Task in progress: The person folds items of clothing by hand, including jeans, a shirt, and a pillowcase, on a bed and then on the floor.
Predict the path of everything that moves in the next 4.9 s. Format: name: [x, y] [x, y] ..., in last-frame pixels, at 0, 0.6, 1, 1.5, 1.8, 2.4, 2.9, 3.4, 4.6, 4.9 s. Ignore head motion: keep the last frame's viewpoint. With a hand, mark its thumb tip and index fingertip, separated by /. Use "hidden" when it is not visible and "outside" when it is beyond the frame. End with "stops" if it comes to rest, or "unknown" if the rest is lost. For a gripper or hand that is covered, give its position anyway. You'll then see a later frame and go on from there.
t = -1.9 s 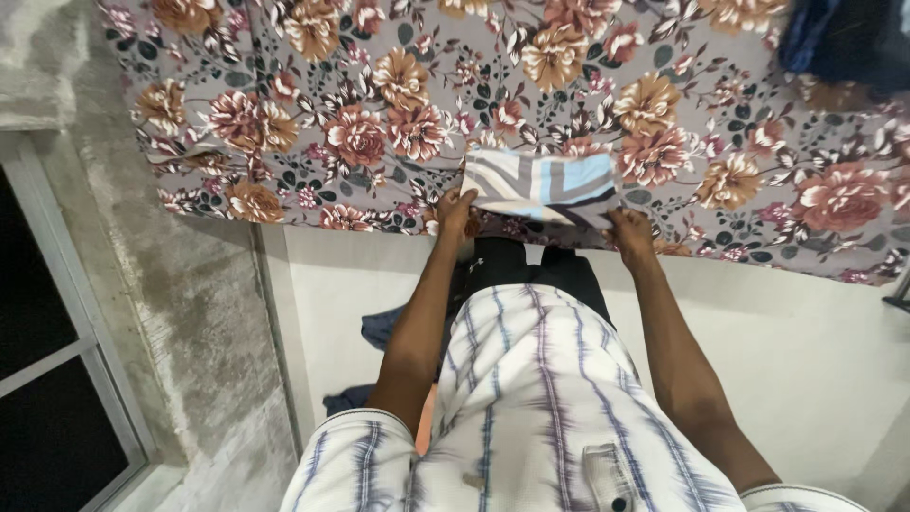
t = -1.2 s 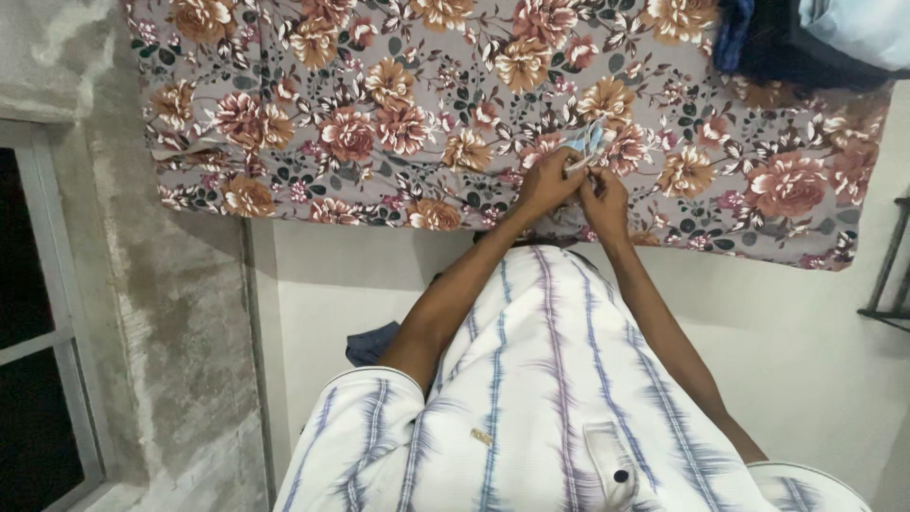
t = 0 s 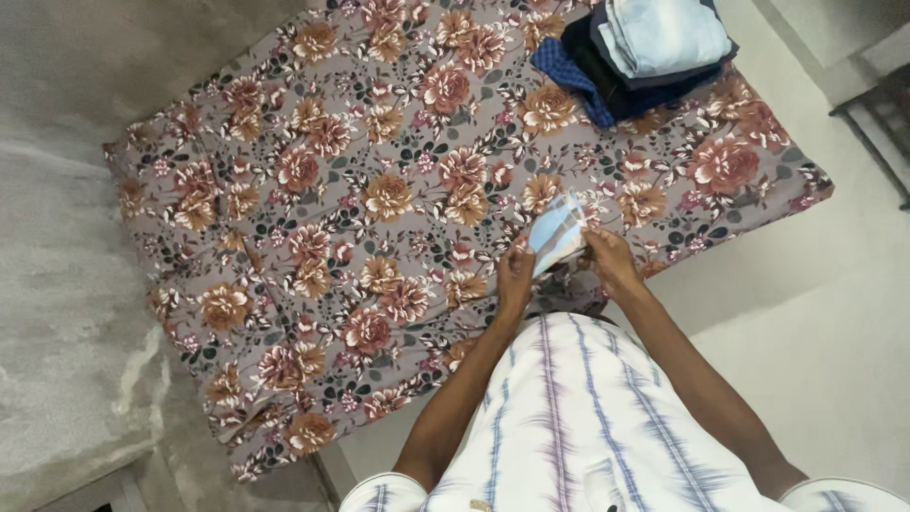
blue and grey patterned pillowcase: [556, 233] [551, 287] [581, 267] [695, 296] [673, 298] [693, 236] [686, 210] [739, 168] [669, 22] [669, 22]
left hand: [532, 251]/[522, 239] [527, 292]/[527, 292] [573, 276]/[565, 267] [664, 311]/[650, 296] [629, 295]/[619, 281] [668, 233]/[652, 224] [667, 197]/[645, 187] [727, 176]/[712, 175] [655, 67]/[627, 72] [666, 138]/[648, 143]
right hand: [586, 230]/[581, 236] [590, 282]/[583, 284] [630, 283]/[616, 291] [723, 285]/[690, 280] [768, 273]/[718, 267] [756, 229]/[742, 221] [750, 200]/[736, 199] [808, 136]/[795, 145] [742, 56]/[742, 54] [742, 108]/[738, 105]

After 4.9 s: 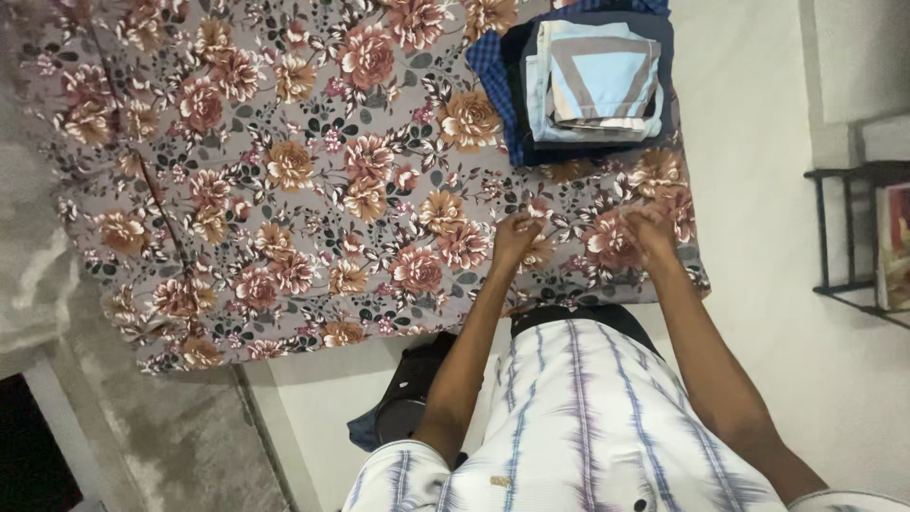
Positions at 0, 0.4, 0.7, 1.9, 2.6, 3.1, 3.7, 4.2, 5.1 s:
left hand: [539, 223]/[531, 214] [571, 242]/[562, 233] [588, 268]/[580, 256] [539, 467]/[536, 454] outside outside outside outside outside
right hand: [627, 211]/[627, 206] [624, 255]/[616, 247] [628, 268]/[624, 262] [551, 421]/[547, 418] [562, 500]/[554, 494] [573, 485]/[572, 484] outside outside outside

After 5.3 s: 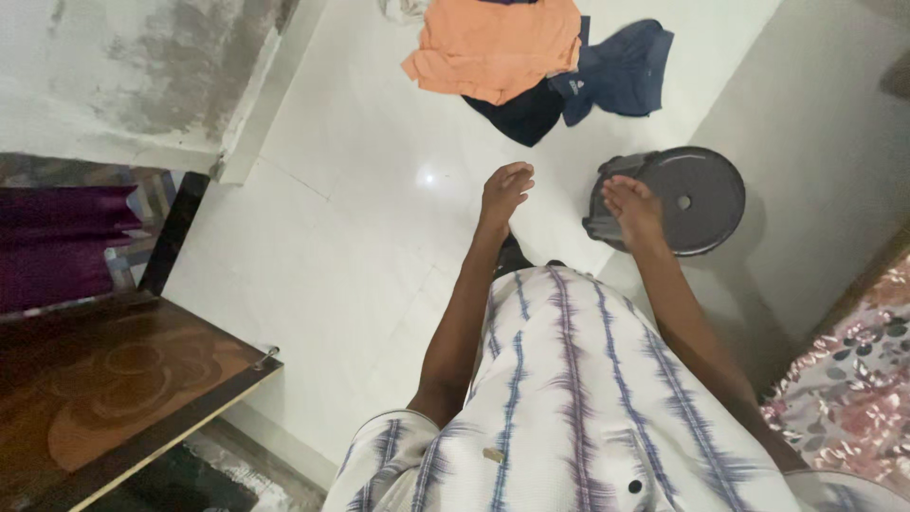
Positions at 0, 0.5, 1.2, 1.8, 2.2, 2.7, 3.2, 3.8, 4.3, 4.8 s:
orange shirt: [495, 46] [495, 46] [495, 46] [495, 46] [494, 52] outside outside [738, 90] [715, 132] [643, 181]
left hand: [528, 172]/[527, 167] [486, 101]/[487, 102] [502, 61]/[499, 63] [495, 105]/[500, 116] [503, 96]/[504, 101] outside outside [588, 134]/[576, 132] outside [642, 122]/[649, 132]
right hand: [616, 184]/[615, 180] [555, 130]/[553, 129] [555, 53]/[553, 60] [540, 119]/[534, 133] [546, 116]/[540, 125] [538, 12]/outside [546, 11]/outside [633, 137]/[685, 124] [645, 180]/[699, 189] [613, 159]/[665, 171]

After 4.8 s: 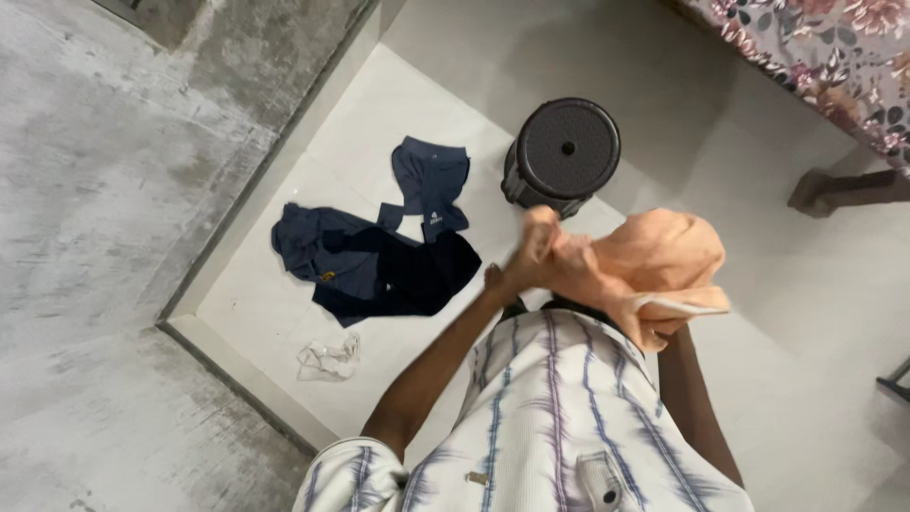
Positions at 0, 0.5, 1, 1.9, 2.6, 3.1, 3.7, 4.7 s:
orange shirt: [643, 270] [652, 262] [719, 210] [810, 115] [834, 83] [806, 53] outside outside
left hand: [567, 248]/[564, 231] [694, 281]/[666, 226] [781, 235]/[746, 217] [898, 98]/[886, 94] outside/[857, 47] outside/[856, 10] outside outside
right hand: [605, 282]/[621, 238] [668, 284]/[675, 234] [851, 283]/[839, 234] outside/[902, 109] outside outside outside outside

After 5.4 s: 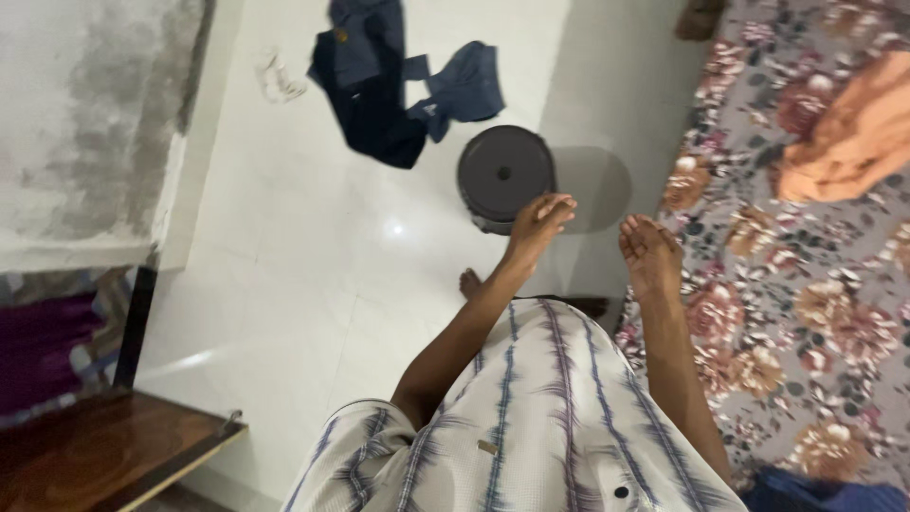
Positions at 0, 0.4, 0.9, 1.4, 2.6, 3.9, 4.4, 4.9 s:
dark navy garment: [373, 114] [373, 114] [373, 114] [373, 114] [373, 114] [373, 114] [388, 133] [346, 73]
left hand: [569, 204]/[569, 200] [424, 205]/[430, 200] [378, 199]/[386, 195] [344, 174]/[352, 170] [190, 105]/[208, 108] [316, 119]/[316, 126] [360, 142]/[355, 151] [339, 111]/[340, 119]
right hand: [646, 221]/[641, 219] [500, 216]/[499, 213] [443, 188]/[445, 187] [408, 150]/[410, 150] [249, 88]/[257, 92] [325, 77]/[330, 87] [354, 156]/[353, 169] [341, 124]/[343, 135]

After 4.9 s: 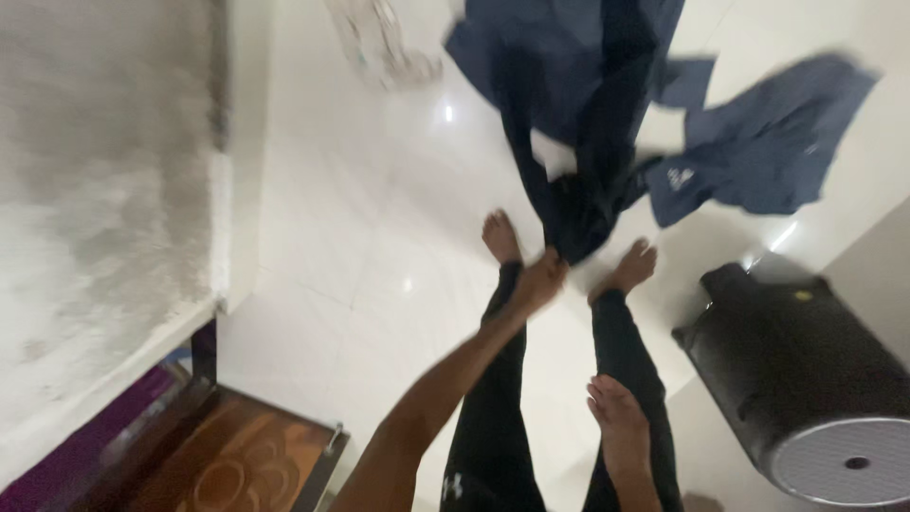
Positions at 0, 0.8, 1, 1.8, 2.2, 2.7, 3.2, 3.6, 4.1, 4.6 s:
dark navy garment: [583, 178] outside outside outside outside outside outside outside outside outside
left hand: [565, 264]/[557, 266] outside outside outside outside outside outside outside outside outside
right hand: [619, 391]/[604, 381] outside outside outside outside outside outside outside outside outside

